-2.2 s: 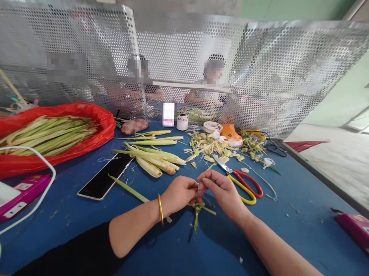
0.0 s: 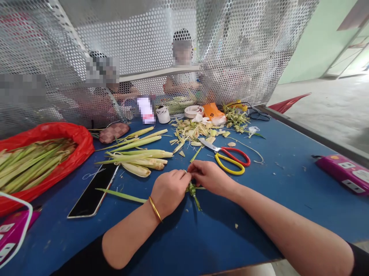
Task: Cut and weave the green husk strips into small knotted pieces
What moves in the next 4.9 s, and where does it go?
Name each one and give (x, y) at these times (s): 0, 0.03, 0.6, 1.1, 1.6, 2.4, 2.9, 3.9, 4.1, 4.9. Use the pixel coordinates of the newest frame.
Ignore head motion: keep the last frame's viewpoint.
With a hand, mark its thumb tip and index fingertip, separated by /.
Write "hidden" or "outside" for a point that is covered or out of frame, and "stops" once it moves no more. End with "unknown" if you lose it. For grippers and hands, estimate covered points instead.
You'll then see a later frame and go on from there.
left hand: (186, 178)/(187, 182) (186, 178)/(187, 182) (188, 174)/(189, 175) (188, 171)/(189, 172) (190, 173)/(188, 175) (189, 178)/(188, 184) (184, 181)/(182, 184) (186, 171)/(186, 177) stops
right hand: (195, 175)/(189, 178) (195, 176)/(189, 178) (192, 177)/(185, 174) (193, 176)/(184, 166) (198, 175)/(189, 176) (207, 180)/(208, 182) (197, 172)/(201, 175) (190, 173)/(197, 178) (191, 175)/(198, 179) (186, 173)/(194, 175)

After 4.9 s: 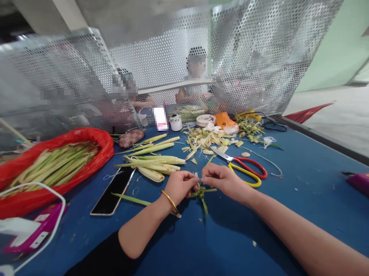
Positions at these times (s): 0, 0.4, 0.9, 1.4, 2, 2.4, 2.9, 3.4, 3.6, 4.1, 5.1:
left hand: (202, 179)/(199, 183) (205, 181)/(203, 189) (206, 187)/(206, 193) (206, 181)/(206, 187) (202, 183)/(200, 183) (195, 181)/(199, 184) (197, 178)/(198, 182) (197, 179)/(199, 183) (193, 178)/(192, 183) (188, 179)/(189, 182) (197, 180)/(196, 184)
right hand: (200, 179)/(208, 183) (198, 182)/(203, 188) (199, 180)/(202, 183) (204, 179)/(206, 182) (205, 188)/(208, 190) (205, 181)/(198, 183) (202, 182)/(198, 181) (205, 181)/(207, 184) (220, 187)/(217, 190) (201, 178)/(207, 182) (202, 183)/(207, 186)

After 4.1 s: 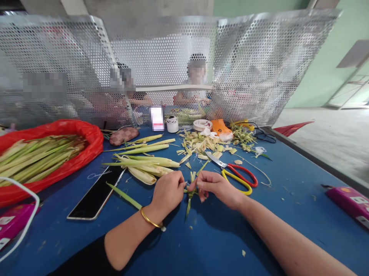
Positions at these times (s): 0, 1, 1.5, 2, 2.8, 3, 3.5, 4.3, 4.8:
knotted green husk piece: (191, 192) (193, 197) (196, 193) (191, 182) (174, 174) (172, 173) (162, 168) (170, 170) (173, 170)
red and yellow handled scissors: (231, 170) (231, 170) (231, 170) (231, 170) (227, 170) (227, 169) (214, 170) (203, 193) (204, 192)
left hand: (181, 183)/(182, 186) (191, 184)/(189, 189) (193, 175)/(186, 167) (200, 186)/(199, 186) (182, 176)/(176, 184) (181, 174)/(178, 182) (170, 162)/(169, 169) (170, 163)/(172, 172) (177, 166)/(176, 175)
right hand: (196, 183)/(202, 188) (196, 188)/(201, 192) (195, 180)/(203, 188) (202, 168)/(205, 178) (243, 180)/(236, 172) (242, 180)/(233, 171) (209, 178)/(202, 166) (193, 201)/(193, 189) (190, 196)/(189, 192)

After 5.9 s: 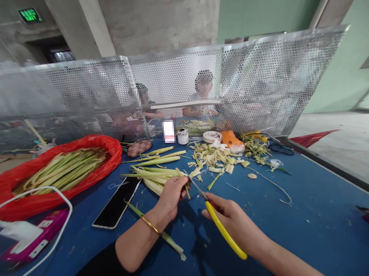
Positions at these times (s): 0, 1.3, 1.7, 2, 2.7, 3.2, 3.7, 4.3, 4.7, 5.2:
knotted green husk piece: (186, 182) (188, 177) (187, 174) (186, 174) (179, 172) (180, 172) (189, 176) (206, 196) (206, 192) (188, 178)
red and yellow handled scissors: (213, 209) (234, 190) (236, 193) (231, 208) (233, 186) (234, 175) (240, 173) (221, 185) (224, 186) (237, 193)
left hand: (190, 178)/(189, 187) (193, 177)/(193, 178) (189, 175)/(185, 175) (188, 175)/(185, 174) (181, 170)/(181, 172) (181, 171)/(181, 174) (190, 177)/(189, 177) (207, 194)/(215, 201) (214, 197)/(211, 195) (191, 177)/(191, 185)
right hand: (203, 210)/(201, 209) (224, 187)/(228, 199) (223, 186)/(235, 200) (221, 205)/(232, 214) unknown

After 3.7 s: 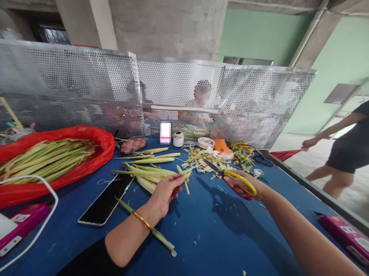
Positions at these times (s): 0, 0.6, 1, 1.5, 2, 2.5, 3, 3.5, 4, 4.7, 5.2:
knotted green husk piece: (185, 176) (201, 195) (201, 192) (185, 178) (184, 177) (183, 176) (181, 175) (181, 176) (181, 175) (187, 179) (188, 183)
red and yellow handled scissors: (231, 177) (216, 186) (218, 187) (227, 194) (221, 200) (221, 200) (222, 201) (222, 200) stops
left hand: (187, 178)/(184, 177) (202, 194)/(208, 200) (208, 197)/(204, 195) (188, 177)/(186, 184) (188, 180)/(185, 185) (187, 179)/(184, 185) (186, 179)/(184, 184) (185, 178)/(185, 184) (185, 177)/(184, 182) (192, 181)/(185, 178) (189, 178)/(191, 182)
right hand: (221, 178)/(227, 183) (207, 188)/(205, 177) (206, 187)/(207, 179) (215, 203)/(215, 189) (209, 207)/(206, 198) (211, 206)/(207, 198) (210, 206)/(206, 198) (210, 206)/(208, 205) (210, 206)/(208, 205) (212, 204)/(209, 184) (212, 209)/(208, 189)

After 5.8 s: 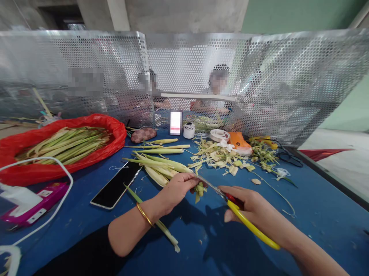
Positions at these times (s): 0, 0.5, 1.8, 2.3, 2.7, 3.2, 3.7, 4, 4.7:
knotted green husk piece: (199, 188) (199, 187) (202, 181) (207, 187) (209, 183) (207, 185) (206, 187) (206, 190) (206, 186)
red and yellow handled scissors: (233, 204) (232, 204) (238, 193) stops
left hand: (205, 179)/(208, 188) (203, 177)/(208, 187) (201, 178)/(200, 180) (204, 182)/(205, 182) (203, 182)/(200, 181) (200, 179)/(197, 183) (201, 180)/(198, 184) (204, 183)/(200, 188) (201, 182)/(203, 185)
right hand: (222, 213)/(217, 198) (221, 208)/(220, 206) (195, 186)/(202, 184) (209, 185)/(207, 184) (205, 186)/(211, 183) (202, 188)/(210, 188) (203, 190)/(207, 189) (203, 192)/(206, 191) (203, 186)/(206, 187)

